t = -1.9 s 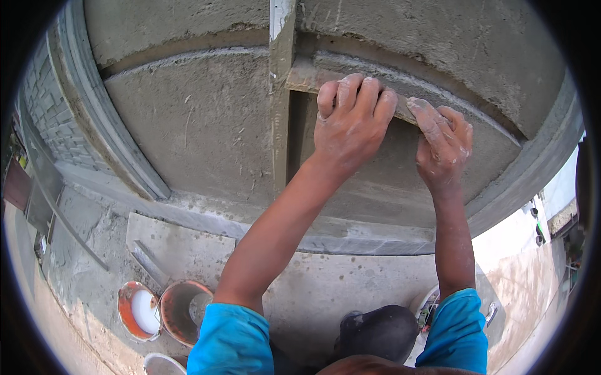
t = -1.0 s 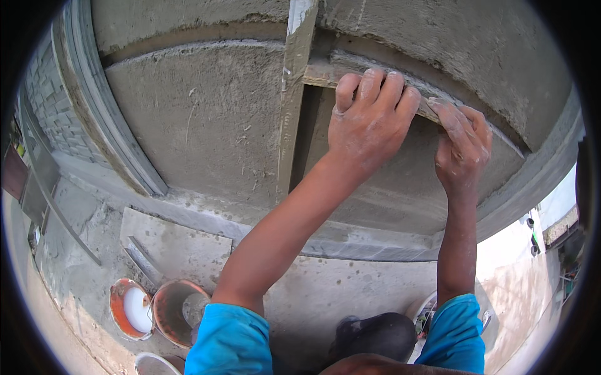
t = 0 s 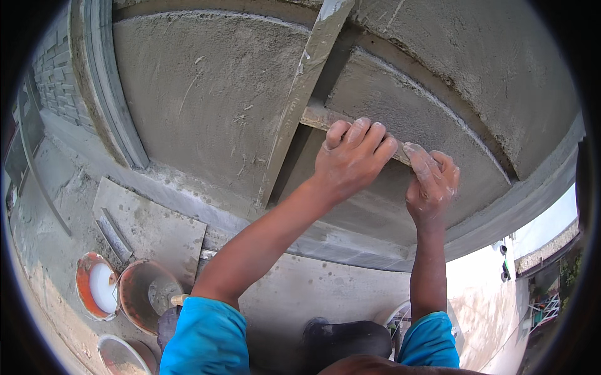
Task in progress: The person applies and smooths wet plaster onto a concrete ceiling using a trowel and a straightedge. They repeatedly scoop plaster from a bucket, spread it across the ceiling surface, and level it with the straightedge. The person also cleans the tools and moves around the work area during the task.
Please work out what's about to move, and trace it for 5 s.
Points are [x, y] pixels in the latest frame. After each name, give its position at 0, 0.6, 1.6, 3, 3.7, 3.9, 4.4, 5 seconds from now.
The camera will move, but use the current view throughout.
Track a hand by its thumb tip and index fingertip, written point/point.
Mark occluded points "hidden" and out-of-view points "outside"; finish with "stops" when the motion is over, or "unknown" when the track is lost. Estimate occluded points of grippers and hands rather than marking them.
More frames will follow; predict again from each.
short flat notched straightedge: [376, 141] [425, 92] [434, 90] [437, 91] [399, 117] [385, 128] [368, 134] [357, 147]
left hand: [380, 148]/[385, 143] [424, 115]/[425, 113] [428, 119]/[425, 121] [428, 118]/[428, 114] [408, 134]/[406, 134] [397, 145]/[394, 148] [388, 151]/[389, 151] [375, 163]/[379, 162]
right hand: [421, 167]/[409, 149] [455, 142]/[450, 118] [459, 137]/[457, 118] [459, 140]/[455, 118] [441, 155]/[432, 133] [430, 165]/[419, 146] [417, 177]/[407, 156] [404, 184]/[395, 167]

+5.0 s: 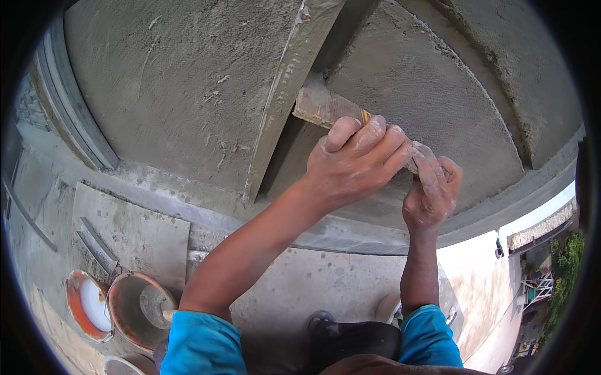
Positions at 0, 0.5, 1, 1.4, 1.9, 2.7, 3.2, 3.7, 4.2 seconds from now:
short flat notched straightedge: [364, 127] [340, 158] [315, 186] [308, 190] [307, 191] [305, 195] [301, 203] [299, 208] [301, 210]
left hand: [388, 147]/[395, 146] [358, 171]/[363, 170] [328, 196]/[332, 193] [321, 204]/[327, 197] [320, 205]/[326, 198] [307, 201]/[310, 216] [295, 201]/[301, 219] [289, 206]/[303, 226] [294, 206]/[304, 226]
right hand: [418, 171]/[412, 152] [390, 187]/[379, 174] [360, 207]/[347, 196] [349, 210]/[339, 201] [344, 210]/[336, 203] [344, 213]/[332, 203] [338, 218]/[327, 210] [333, 225]/[321, 214] [335, 226]/[322, 214]

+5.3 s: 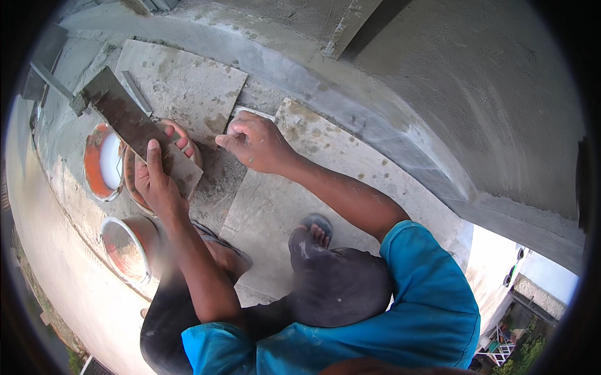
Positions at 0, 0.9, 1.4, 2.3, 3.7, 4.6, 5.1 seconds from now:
short flat notched straightedge: [139, 131] [81, 184] [111, 194] [120, 181] [135, 193] [156, 168] [129, 181]
wooden-handled trowel: hidden [178, 154] [149, 153] [142, 149] [179, 165] [165, 150] [209, 132]
left hand: [151, 140]/[159, 127] [78, 191]/[89, 181] [126, 213]/[117, 191] [146, 201]/[121, 184] [146, 227]/[136, 209] [167, 211]/[151, 190] [133, 224]/[124, 194]
right hand: [222, 137]/[233, 140] [190, 151]/[193, 138] [167, 179]/[176, 172] [160, 176]/[166, 166] [205, 197]/[213, 169] [186, 196]/[183, 172] [243, 177]/[241, 152]

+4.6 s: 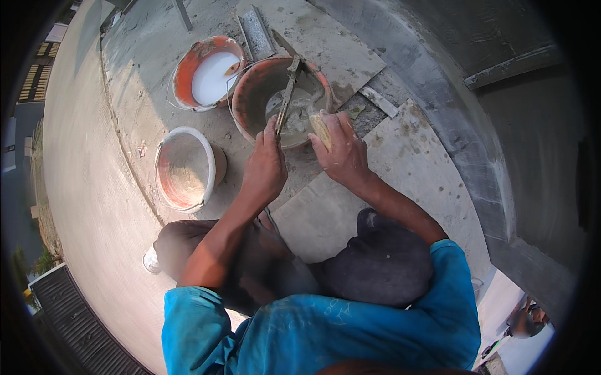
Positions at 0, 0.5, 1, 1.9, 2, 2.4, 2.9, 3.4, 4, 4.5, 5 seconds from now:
short flat notched straightedge: [286, 101] [246, 100] [237, 116] [222, 104] [223, 102] [213, 104] [224, 96] [228, 88] [238, 90] [169, 98] [187, 89]
wooden-handled trowel: [319, 86] [367, 92] [319, 93] [329, 101] [329, 100] [311, 95] [304, 102] [315, 99] [302, 92] [271, 84] [271, 84]
small wooden-handled paintbrush: [232, 69] [232, 69] [232, 69] [232, 69] [232, 69] [232, 69] [232, 69] [232, 69] [232, 69] [232, 69] [244, 72]
left hand: [277, 147]/[269, 119] [225, 145]/[235, 111] [209, 148]/[231, 115] [199, 144]/[215, 112] [203, 145]/[219, 113] [209, 142]/[208, 114] [217, 128]/[219, 101] [235, 121]/[219, 95] [241, 126]/[228, 96] [168, 104]/[172, 91] [180, 107]/[178, 94]
right hand: [314, 139]/[323, 115] [377, 144]/[386, 122] [340, 132]/[344, 111] [351, 143]/[355, 123] [349, 142]/[355, 123] [335, 133]/[339, 112] [339, 136]/[335, 118] [344, 135]/[349, 116] [330, 126]/[338, 106] [279, 74]/[287, 66] [242, 72]/[248, 58]

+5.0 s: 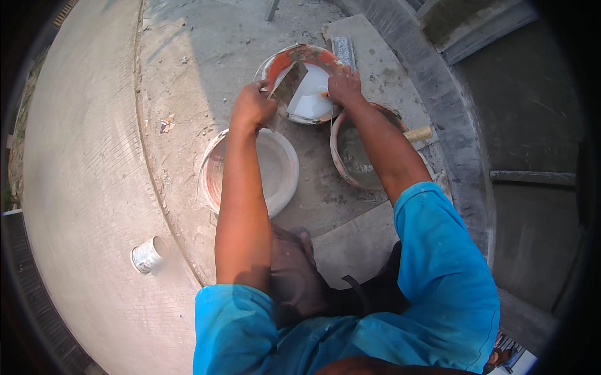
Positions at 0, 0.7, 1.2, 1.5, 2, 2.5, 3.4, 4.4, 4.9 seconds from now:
short flat notched straightedge: [285, 88] [283, 90] [290, 95] [285, 96] [274, 92] [271, 85] [265, 88] [281, 85] [282, 105]
small wooden-handled paintbrush: [326, 95] [325, 80] [328, 82] [314, 77] [314, 88] [316, 85] [309, 83] [314, 77] [306, 83]
left hand: [273, 103]/[267, 86] [254, 85]/[245, 88] [282, 101]/[254, 92] [278, 107]/[262, 97] [264, 95]/[251, 85] [248, 75]/[253, 81] [243, 79]/[246, 80] [271, 86]/[277, 75] [261, 133]/[285, 122]
right hand: [325, 94]/[334, 84] [326, 76]/[332, 65] [327, 71]/[330, 72] [322, 70]/[324, 66] [316, 83]/[317, 79] [319, 78]/[323, 72] [318, 76]/[320, 70] [317, 69]/[320, 63] [314, 68]/[314, 64]

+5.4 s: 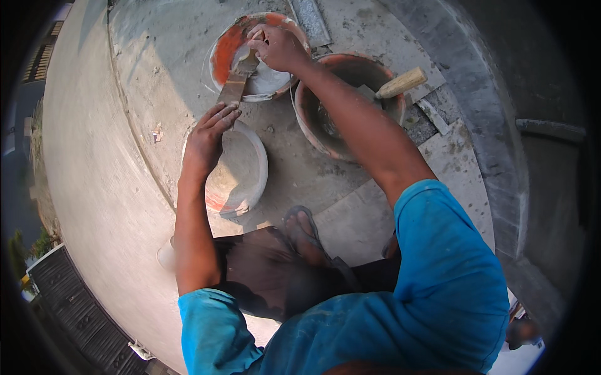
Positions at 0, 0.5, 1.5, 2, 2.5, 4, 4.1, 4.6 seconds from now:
short flat notched straightedge: [232, 91] [229, 86] [223, 83] [231, 71] [211, 85] [208, 73] [211, 71] [194, 64]
small wooden-handled paintbrush: [251, 57] [258, 52] [248, 60] [267, 39] [234, 68] [276, 41] [278, 24] [254, 25]
left hand: [216, 128]/[237, 110] [214, 123]/[234, 103] [212, 101]/[218, 94] [211, 93]/[212, 88] [203, 85]/[201, 91] [179, 89]/[172, 90] [181, 86]/[174, 88] [164, 86]/[167, 88]
right hand: [252, 41]/[252, 36] [253, 42]/[253, 36] [242, 55]/[243, 45] [265, 33]/[263, 25] [247, 60]/[247, 50] [296, 11]/[299, 6] [303, 7]/[305, 5] [256, 33]/[263, 21]

